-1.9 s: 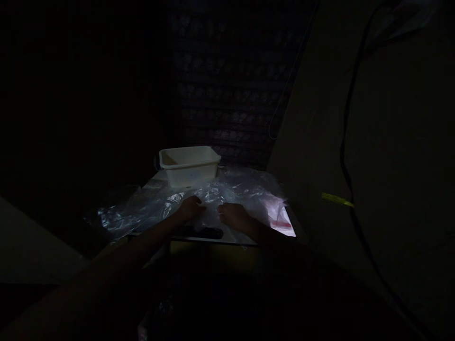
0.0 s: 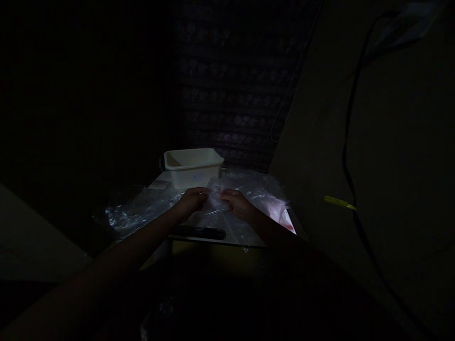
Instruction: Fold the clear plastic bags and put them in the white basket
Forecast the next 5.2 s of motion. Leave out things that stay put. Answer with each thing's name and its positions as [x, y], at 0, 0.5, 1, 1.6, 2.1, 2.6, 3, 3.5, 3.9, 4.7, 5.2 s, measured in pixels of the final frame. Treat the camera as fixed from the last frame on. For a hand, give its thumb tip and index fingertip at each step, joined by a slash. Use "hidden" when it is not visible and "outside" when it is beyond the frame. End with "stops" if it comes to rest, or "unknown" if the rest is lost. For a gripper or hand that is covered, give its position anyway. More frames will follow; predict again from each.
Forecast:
small clear plastic bag: [215, 194] [216, 199] [214, 199] [214, 196] [213, 200] [210, 203] [204, 202] [212, 206] [215, 205] [212, 203] [212, 201]
left hand: [210, 197]/[212, 195] [207, 195]/[209, 197] [208, 190]/[210, 192] [210, 187]/[209, 190] [211, 194]/[212, 197] [208, 194]/[209, 196] [201, 190]/[201, 192] [210, 196]/[210, 199] [211, 195]/[211, 198] [208, 193]/[207, 194] [209, 195]/[207, 199]
right hand: [220, 197]/[222, 198] [231, 191]/[224, 190] [221, 195]/[224, 196] [219, 184]/[221, 194] [214, 193]/[213, 194] [213, 197]/[213, 199] [213, 205]/[213, 205] [216, 197]/[215, 199] [219, 191]/[219, 193] [217, 193]/[219, 197] [217, 193]/[220, 199]

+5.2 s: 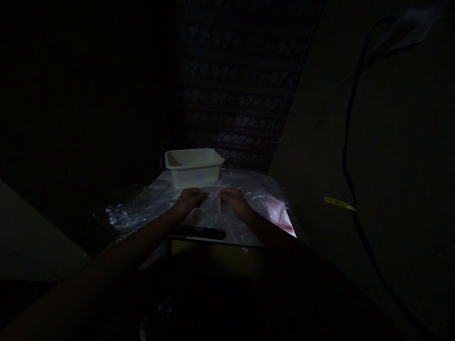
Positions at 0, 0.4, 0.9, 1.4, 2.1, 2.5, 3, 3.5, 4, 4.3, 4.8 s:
small clear plastic bag: [212, 201] [213, 200] [212, 199] [212, 194] [212, 193] [215, 199] [219, 191] [217, 188] [215, 189] [224, 193] [218, 198]
left hand: [210, 194]/[207, 199] [211, 196]/[207, 200] [210, 196]/[207, 200] [210, 195]/[208, 198] [212, 198]/[208, 200] [213, 191]/[212, 194] [211, 177]/[211, 187] [209, 175]/[211, 185] [206, 175]/[208, 184] [206, 193]/[210, 179] [208, 198]/[211, 196]
right hand: [217, 193]/[220, 199] [219, 192]/[220, 197] [218, 194]/[220, 199] [217, 196]/[219, 201] [216, 196]/[219, 201] [220, 191]/[223, 198] [225, 179]/[225, 189] [223, 177]/[220, 186] [223, 178]/[221, 187] [231, 183]/[232, 192] [221, 193]/[221, 198]

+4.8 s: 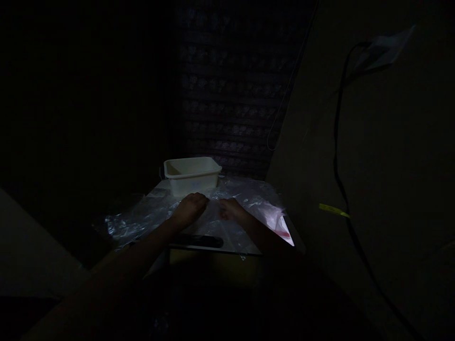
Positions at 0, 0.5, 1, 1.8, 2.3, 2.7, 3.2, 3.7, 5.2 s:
small clear plastic bag: [214, 207] [211, 207] [211, 206] [211, 206] [210, 207] [207, 186] [180, 190] [183, 188] hidden
left hand: [205, 206]/[208, 204] [206, 208]/[206, 208] [207, 203]/[206, 204] [181, 185]/[180, 174] [178, 192]/[182, 190] [173, 207]/[180, 206] [172, 208]/[179, 207] [174, 202]/[179, 200] [184, 186]/[182, 171]
right hand: [218, 201]/[218, 206] [211, 211]/[209, 206] [215, 206]/[213, 203] [216, 206]/[214, 208] [214, 203]/[212, 204] [212, 184]/[211, 183] [182, 188]/[181, 188] [196, 177]/[193, 176] [247, 191]/[246, 187]

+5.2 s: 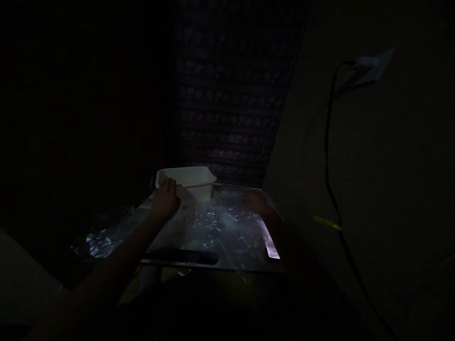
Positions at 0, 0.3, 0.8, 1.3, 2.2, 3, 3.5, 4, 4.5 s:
large clear plastic bag: [243, 214] [243, 214] [247, 224] [247, 225] [246, 225] [234, 224] [226, 224] [222, 227] [217, 231]
left hand: [178, 197]/[176, 182] [203, 203]/[203, 199] [229, 210]/[231, 205] [225, 216]/[228, 194] [226, 203]/[228, 191] [210, 193]/[211, 197] [203, 194]/[200, 196] [204, 191]/[205, 193] [195, 194]/[195, 193]
right hand: [244, 201]/[242, 197] [246, 206]/[248, 196] [251, 208]/[248, 206] [247, 198]/[243, 200] [245, 194]/[243, 201] [230, 212]/[228, 195] [229, 193]/[225, 193] [228, 195]/[224, 191] [234, 196]/[230, 198]

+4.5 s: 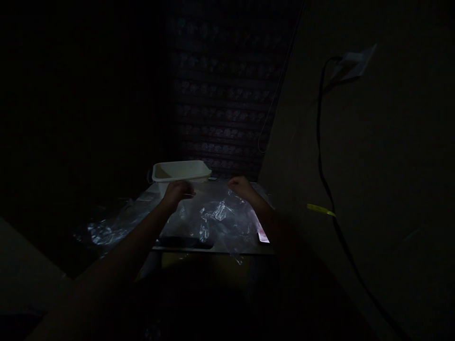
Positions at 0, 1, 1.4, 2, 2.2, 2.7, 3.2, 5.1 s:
large clear plastic bag: [212, 212] [207, 209] [209, 208] [202, 217] [203, 217] [198, 208] [199, 217] [209, 219]
left hand: [192, 184]/[192, 184] [184, 178]/[184, 181] [183, 184]/[181, 185] [170, 203]/[162, 198] [172, 211]/[167, 203] [173, 214]/[172, 212] [175, 209]/[175, 204] [209, 241]/[215, 238]
right hand: [229, 187]/[226, 189] [233, 186]/[232, 186] [234, 177]/[234, 182] [226, 211]/[231, 213] [226, 204]/[228, 207] [221, 180]/[219, 174] [209, 231]/[210, 199] [237, 197]/[233, 191]

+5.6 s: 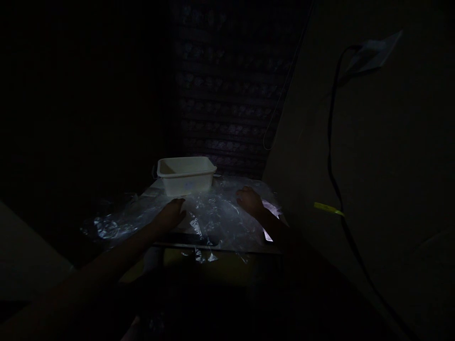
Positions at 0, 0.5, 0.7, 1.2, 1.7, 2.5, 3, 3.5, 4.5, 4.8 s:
left hand: [189, 214]/[188, 205] [188, 207]/[188, 204] [188, 207]/[187, 201] [190, 212]/[187, 206] [197, 209]/[196, 200] [199, 227]/[204, 214] [202, 239]/[210, 223] unknown
right hand: [239, 199]/[236, 196] [237, 200]/[235, 199] [224, 212]/[220, 209] [208, 235]/[204, 226] [207, 239]/[204, 229] [235, 207]/[235, 209] [241, 204]/[241, 196] [232, 208]/[236, 191] [231, 215]/[225, 198] [237, 216]/[226, 207]

